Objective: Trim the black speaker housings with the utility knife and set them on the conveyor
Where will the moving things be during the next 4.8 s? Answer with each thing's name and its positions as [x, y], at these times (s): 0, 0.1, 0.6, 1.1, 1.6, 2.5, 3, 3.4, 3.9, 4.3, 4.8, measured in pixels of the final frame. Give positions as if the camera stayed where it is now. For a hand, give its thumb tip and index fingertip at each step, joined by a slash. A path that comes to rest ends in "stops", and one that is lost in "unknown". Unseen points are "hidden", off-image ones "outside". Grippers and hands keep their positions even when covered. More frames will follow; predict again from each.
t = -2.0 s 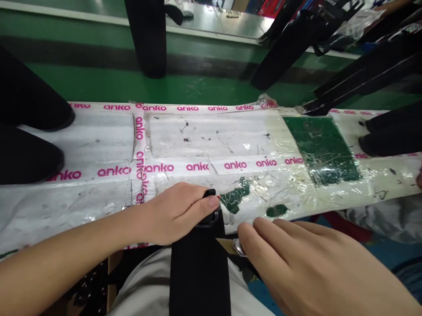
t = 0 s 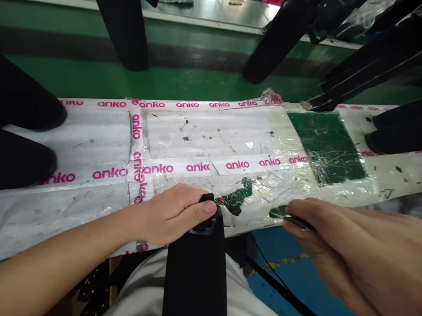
black speaker housing with strap: [196, 263] [196, 262] [188, 272] [184, 270] [182, 264] [184, 262] [188, 276] [187, 277] [186, 275] [187, 273] [192, 274]
blue utility knife: [295, 221] [276, 227] [229, 237] [226, 239] [227, 241] [226, 246] [232, 249] [231, 247] [228, 245] [229, 249] [248, 238]
left hand: [216, 203]/[186, 219] [215, 203]/[186, 219] [224, 208]/[191, 215] [226, 208]/[189, 213] [223, 214]/[193, 214] [226, 215]/[193, 214] [227, 202]/[194, 216] [227, 204]/[193, 216] [226, 204]/[191, 216] [229, 208]/[193, 218] [227, 202]/[197, 218]
right hand: [289, 224]/[277, 223] [283, 225]/[272, 225] [249, 231]/[234, 225] [253, 232]/[235, 226] [254, 233]/[235, 229] [236, 238]/[230, 228] [276, 249]/[250, 247] [264, 246]/[239, 236] [262, 245]/[236, 238] [245, 251]/[236, 237] [272, 258]/[239, 243]

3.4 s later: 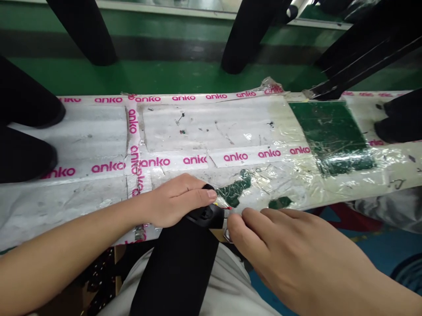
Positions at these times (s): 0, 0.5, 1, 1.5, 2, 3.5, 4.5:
black speaker housing with strap: [179, 262] [179, 260] [180, 258] [185, 258] [184, 258] [179, 256] [178, 253]
blue utility knife: [226, 235] [222, 234] [223, 237] [244, 227] [248, 239] [237, 237] [236, 222]
left hand: [221, 192]/[188, 205] [220, 192]/[186, 205] [223, 196]/[188, 207] [222, 191]/[192, 207] [215, 190]/[186, 206] stops
right hand: [259, 234]/[234, 225] [257, 233]/[231, 227] [239, 237]/[231, 225] [267, 246]/[234, 231] [291, 238]/[257, 224] [254, 234]/[234, 221] [263, 235]/[228, 224]

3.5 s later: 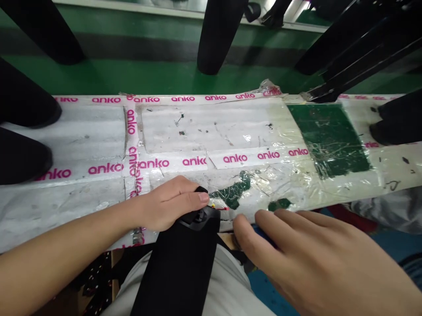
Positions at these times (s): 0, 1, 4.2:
black speaker housing with strap: [179, 262] [178, 258] [173, 253]
blue utility knife: [239, 241] [237, 226] hidden
left hand: [212, 195]/[181, 208] [215, 193]/[185, 208] [157, 282]/[167, 210]
right hand: [257, 238]/[235, 224] [265, 239]/[230, 227] unknown

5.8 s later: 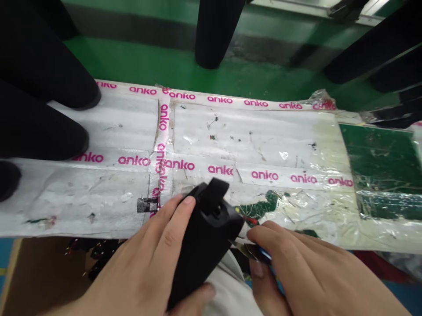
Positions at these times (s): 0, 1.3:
blue utility knife: [259, 254] [247, 212]
right hand: [257, 248]/[240, 234] [261, 211]/[244, 202]

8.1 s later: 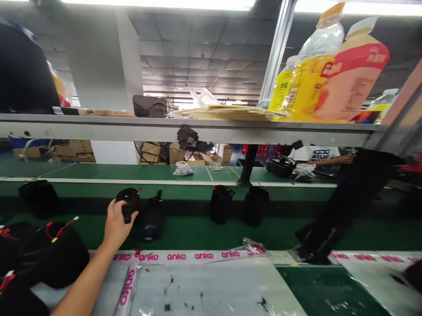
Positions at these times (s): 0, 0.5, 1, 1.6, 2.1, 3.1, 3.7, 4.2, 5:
black speaker housing with strap: [129, 205] outside outside outside outside outside outside outside outside
left hand: [133, 207]/[125, 201] [141, 300]/[132, 255] outside outside outside outside outside outside outside

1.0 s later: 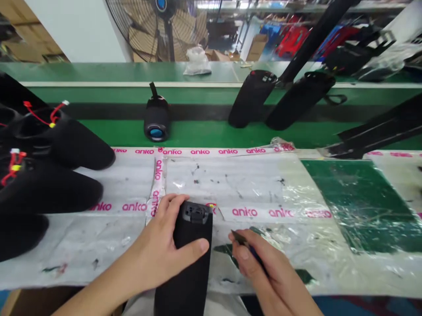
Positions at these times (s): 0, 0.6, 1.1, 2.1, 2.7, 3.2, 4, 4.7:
black speaker housing with strap: [186, 262] [178, 271] [179, 272] [209, 272] [237, 266] [170, 280] [170, 272] [171, 277]
blue utility knife: [251, 250] [222, 238] [218, 234] [246, 274] [258, 246] [240, 243] [212, 240] [212, 236]
left hand: [201, 238]/[188, 198] [204, 244]/[204, 200] [203, 248]/[209, 215] [213, 255]/[189, 216] [210, 249]/[203, 212] [186, 267]/[186, 219] [190, 262]/[189, 221] [196, 254]/[188, 222]
right hand: [240, 246]/[230, 234] [240, 243]/[220, 229] [244, 244]/[222, 229] [223, 276]/[226, 246] [245, 250]/[247, 237] unknown

